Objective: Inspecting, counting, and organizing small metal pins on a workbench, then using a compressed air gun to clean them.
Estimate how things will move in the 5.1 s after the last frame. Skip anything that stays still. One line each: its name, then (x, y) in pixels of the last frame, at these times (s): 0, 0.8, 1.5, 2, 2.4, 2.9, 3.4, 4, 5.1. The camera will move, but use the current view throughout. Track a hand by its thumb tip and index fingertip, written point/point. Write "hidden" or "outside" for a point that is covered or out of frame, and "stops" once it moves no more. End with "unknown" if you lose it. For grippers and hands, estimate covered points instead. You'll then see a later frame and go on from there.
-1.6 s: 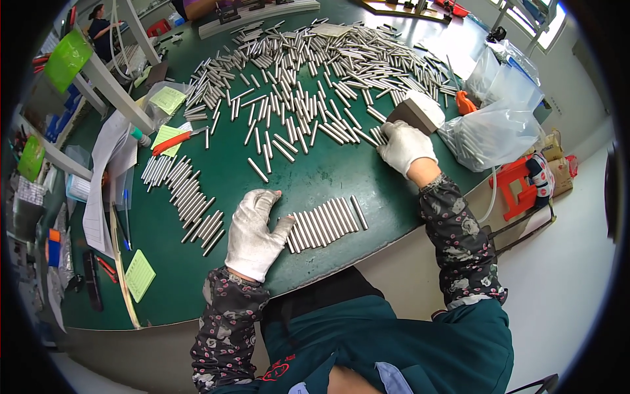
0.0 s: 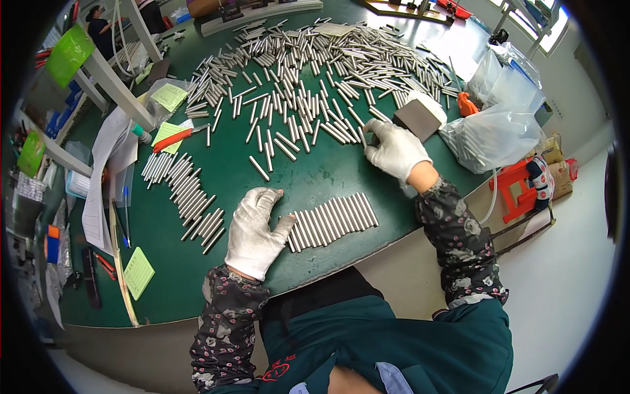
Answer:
small bunch of metal pins: hidden (345, 133) (353, 129) (342, 131) (377, 183) (381, 206) (378, 204) (383, 207) (390, 206)
right hand: (370, 149)/(369, 135) (357, 135)/(338, 129) (355, 133)/(359, 131) (351, 131)/(354, 129) (391, 194)/(391, 182) (357, 176)/(363, 173) (383, 194)/(389, 187) (372, 203)/(359, 173) (396, 226)/(382, 185)

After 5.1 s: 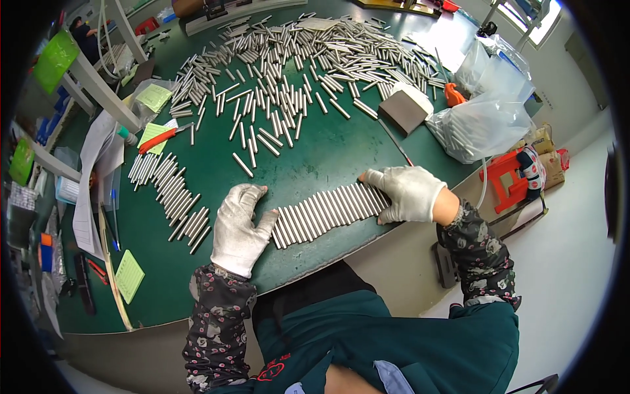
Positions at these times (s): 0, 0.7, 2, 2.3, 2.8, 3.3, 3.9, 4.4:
small bunch of metal pins: (365, 109) (352, 119) (384, 190) stops
small bunch of metal pins: hidden (327, 107) (327, 107) (327, 107) (328, 115) (391, 163) (487, 162) hidden
left hand: (271, 214)/(263, 192) (268, 216)/(261, 193) (266, 214)/(260, 191) (267, 214)/(260, 192) (273, 216)/(264, 195) (264, 211)/(260, 189) (253, 213)/(252, 190) (249, 210)/(249, 189)
right hand: (384, 219)/(368, 177) (362, 123)/(360, 119) (387, 212)/(373, 170) (339, 137)/(344, 117) (337, 122)/(343, 117) (396, 169)/(399, 163) (486, 165)/(483, 162) (461, 141)/(462, 137)

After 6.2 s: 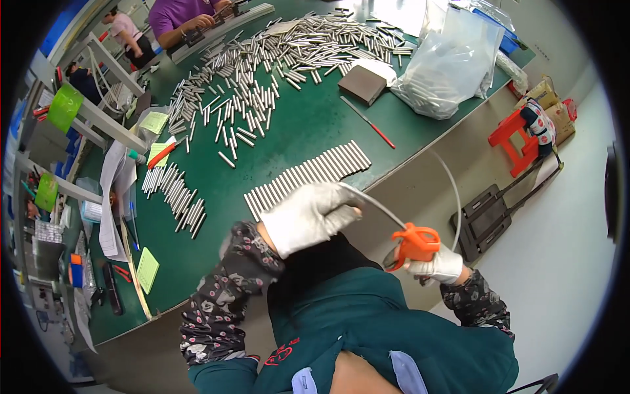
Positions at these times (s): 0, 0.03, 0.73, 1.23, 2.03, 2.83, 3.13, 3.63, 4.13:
orange compressed air gun: (417, 243) (424, 241) (431, 236) (416, 243) (424, 237) (413, 241) (400, 246) (402, 242) (388, 254)
left hand: (354, 220)/(360, 205) (344, 205)/(354, 188) unknown
right hand: (403, 272)/(392, 245) (409, 266)/(400, 244) (420, 254)/(422, 248) (410, 255)/(412, 251) (415, 252)/(417, 247) (403, 259)/(402, 251) (393, 262)/(395, 255) (391, 262)/(393, 256) (384, 265)/(383, 254)

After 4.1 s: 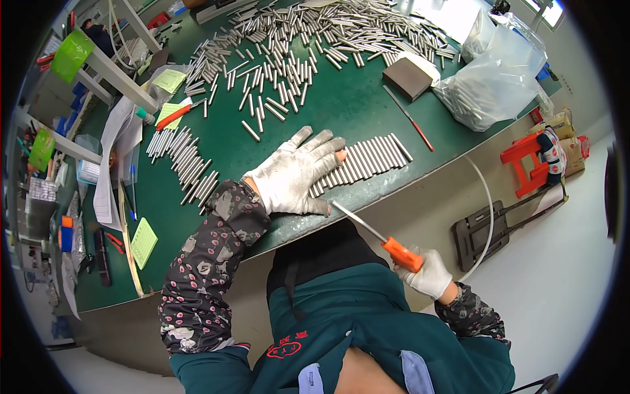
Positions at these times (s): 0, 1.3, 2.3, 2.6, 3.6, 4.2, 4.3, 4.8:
orange compressed air gun: (404, 255) (396, 252) (396, 251) (383, 254) (407, 251) (547, 154) (542, 122) (480, 68)
left hand: (328, 211)/(341, 151) (299, 233)/(306, 163) (291, 230)/(287, 148) (283, 217)/(282, 166) (333, 210)/(329, 156) (318, 212)/(326, 157) (315, 211)/(323, 157) (328, 212)/(329, 156)
right hand: (399, 266)/(399, 254) (389, 267)/(389, 257) (387, 268)/(387, 256) (378, 269)/(378, 257) (400, 264)/(400, 251) (533, 154)/(535, 153) (526, 119)/(528, 122) (488, 91)/(488, 90)

